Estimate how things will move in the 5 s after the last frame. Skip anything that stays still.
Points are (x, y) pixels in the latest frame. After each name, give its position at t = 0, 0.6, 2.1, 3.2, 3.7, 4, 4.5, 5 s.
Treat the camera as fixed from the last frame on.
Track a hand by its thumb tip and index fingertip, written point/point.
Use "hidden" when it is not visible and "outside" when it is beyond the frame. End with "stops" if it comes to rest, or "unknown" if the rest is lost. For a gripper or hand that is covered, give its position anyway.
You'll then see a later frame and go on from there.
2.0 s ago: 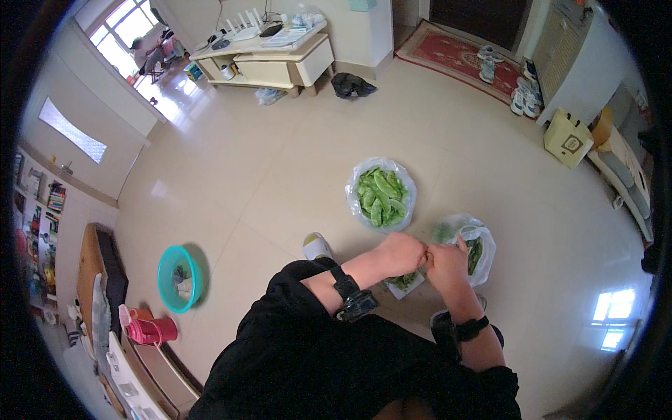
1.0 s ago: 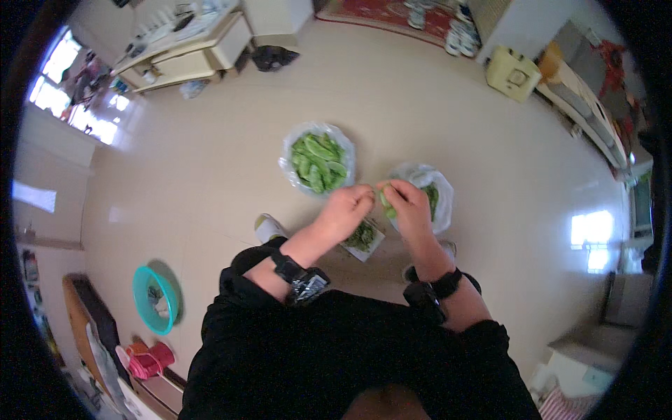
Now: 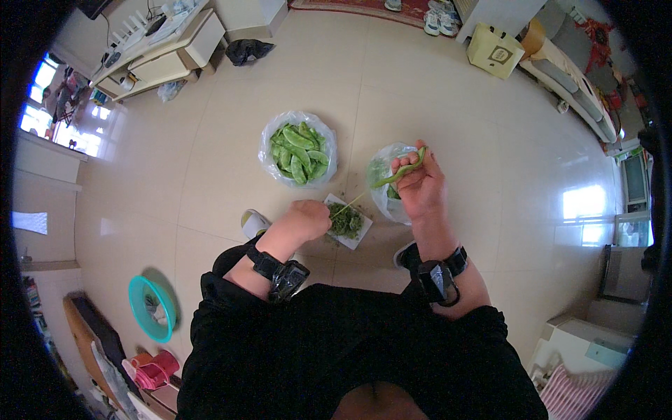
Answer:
flat green bean pod: (401, 171) (401, 179) (387, 182) (385, 169) (383, 161) (382, 163) (381, 165) (372, 173)
left hand: (324, 221)/(318, 222) (324, 218)/(320, 218) (353, 186)/(353, 204) (354, 192)/(352, 193) (348, 188)/(343, 187) (346, 190)/(344, 187) (342, 190)/(343, 187) (336, 184)/(335, 181)
right hand: (429, 149)/(418, 142) (422, 151)/(409, 147) (397, 155)/(389, 154) (390, 167)/(394, 150) (369, 174)/(375, 161) (367, 175)/(376, 164) (368, 181)/(376, 167) (363, 192)/(365, 176)

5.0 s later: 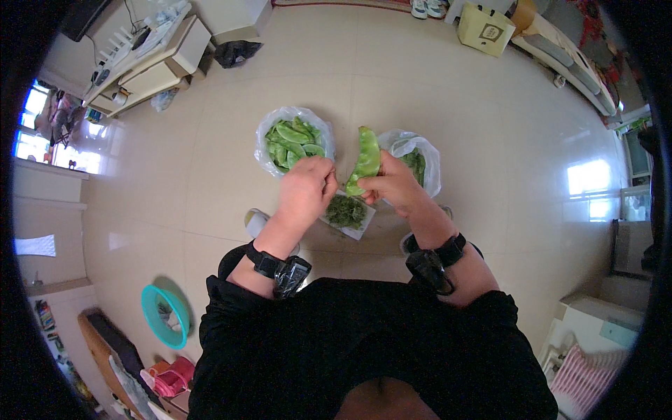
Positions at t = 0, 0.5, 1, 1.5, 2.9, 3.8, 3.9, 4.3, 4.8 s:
flat green bean pod: (366, 162) (354, 180) (360, 184) (361, 180) (367, 179) (353, 181) (353, 177) (349, 179) (352, 172)
left hand: (331, 176)/(329, 173) (314, 165)/(311, 165) (329, 180)/(324, 181) (348, 186)/(346, 185) (325, 184)/(319, 184) (347, 184)/(336, 182) (347, 185)/(337, 182) (346, 183)/(339, 178) (347, 180)/(343, 177)
right hand: (358, 182)/(360, 165) (358, 199)/(351, 179) (364, 202)/(354, 183) (360, 191)/(357, 179) (369, 176)/(358, 179) (356, 181)/(355, 163) (356, 183)/(355, 168) (357, 183)/(358, 174) (362, 180)/(364, 173)

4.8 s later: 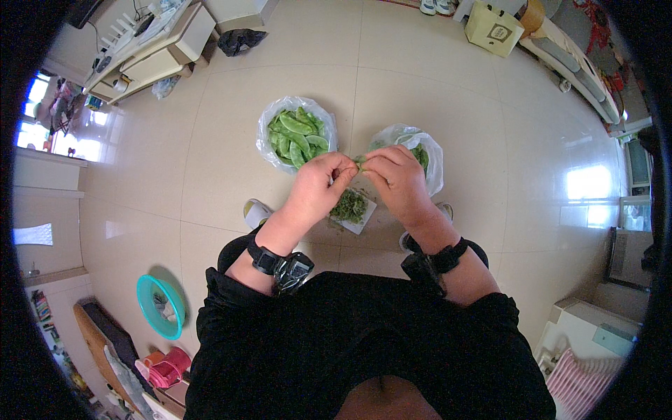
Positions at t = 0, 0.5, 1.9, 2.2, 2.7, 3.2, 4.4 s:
flat green bean pod: (358, 166) (362, 164) (356, 172) (358, 166) (363, 160) (365, 153) (377, 145)
left hand: (352, 174)/(349, 171) (357, 178)/(356, 178) (347, 173)/(351, 174) (340, 164)/(344, 165) (324, 155)/(329, 153) (306, 146)/(312, 147) (275, 136)/(282, 136)
right hand: (368, 174)/(370, 168) (371, 177)/(368, 173) (370, 170)/(372, 165) (381, 162)/(381, 156) (387, 154)/(388, 149) (394, 149)/(394, 143) (408, 140)/(408, 137)

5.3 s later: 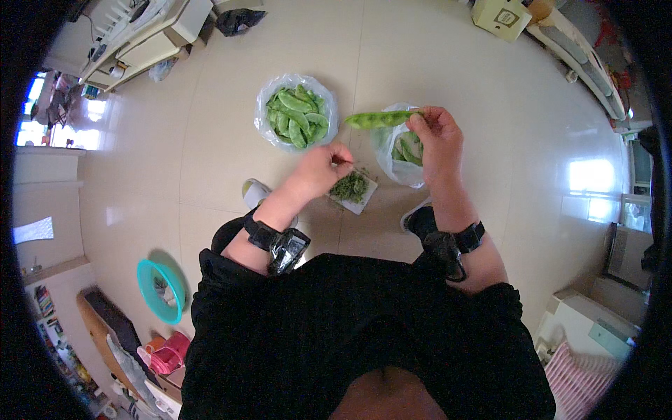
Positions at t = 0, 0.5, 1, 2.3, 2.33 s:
flat green bean pod: (381, 120) (366, 135) (360, 143) (341, 172) (336, 162)
left hand: (349, 169)/(348, 162) (358, 151)/(353, 130) (350, 141)/(353, 140) (340, 151)/(338, 152) (334, 146)/(333, 145)
right hand: (413, 117)/(415, 114) (395, 131)/(395, 123) (380, 136)/(377, 116) (383, 131)/(385, 126) (382, 131)/(383, 127)

